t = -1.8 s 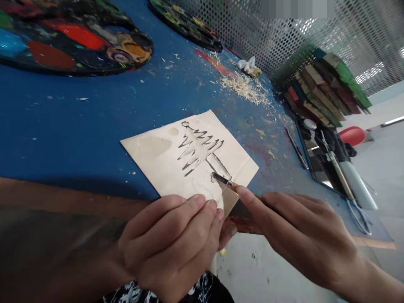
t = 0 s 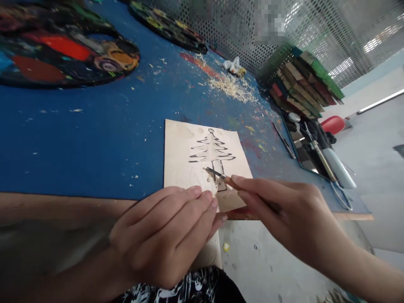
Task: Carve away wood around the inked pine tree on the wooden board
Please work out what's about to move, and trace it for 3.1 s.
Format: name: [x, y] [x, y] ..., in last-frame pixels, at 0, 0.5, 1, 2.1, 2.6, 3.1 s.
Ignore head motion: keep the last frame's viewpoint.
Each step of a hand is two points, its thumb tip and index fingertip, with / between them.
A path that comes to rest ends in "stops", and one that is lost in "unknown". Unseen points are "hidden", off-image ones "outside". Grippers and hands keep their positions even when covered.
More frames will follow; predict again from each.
wooden board with inked pine tree: [205, 163] [204, 164] [201, 161] [283, 48] [335, 22] [208, 158]
wood-handled carving knife: [229, 181] [231, 190] [225, 185] [308, 52] [352, 56] [280, 119]
right hand: [247, 197]/[231, 186] [253, 212]/[232, 197] [244, 202]/[227, 187] [288, 74]/[304, 73] [322, 65]/[316, 73] [263, 133]/[265, 121]

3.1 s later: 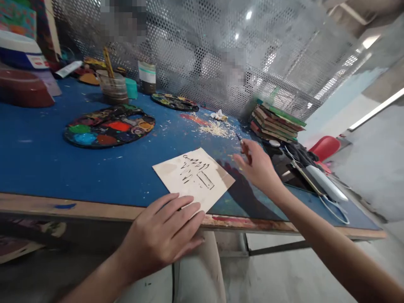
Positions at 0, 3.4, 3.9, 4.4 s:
wooden board with inked pine tree: [194, 178] [188, 187] [190, 184] [197, 197]
wood-handled carving knife: [244, 148] hidden [220, 195] [212, 199]
left hand: [202, 234]/[204, 214] [198, 228]/[206, 223] [200, 234]/[207, 218] [180, 245]/[186, 238]

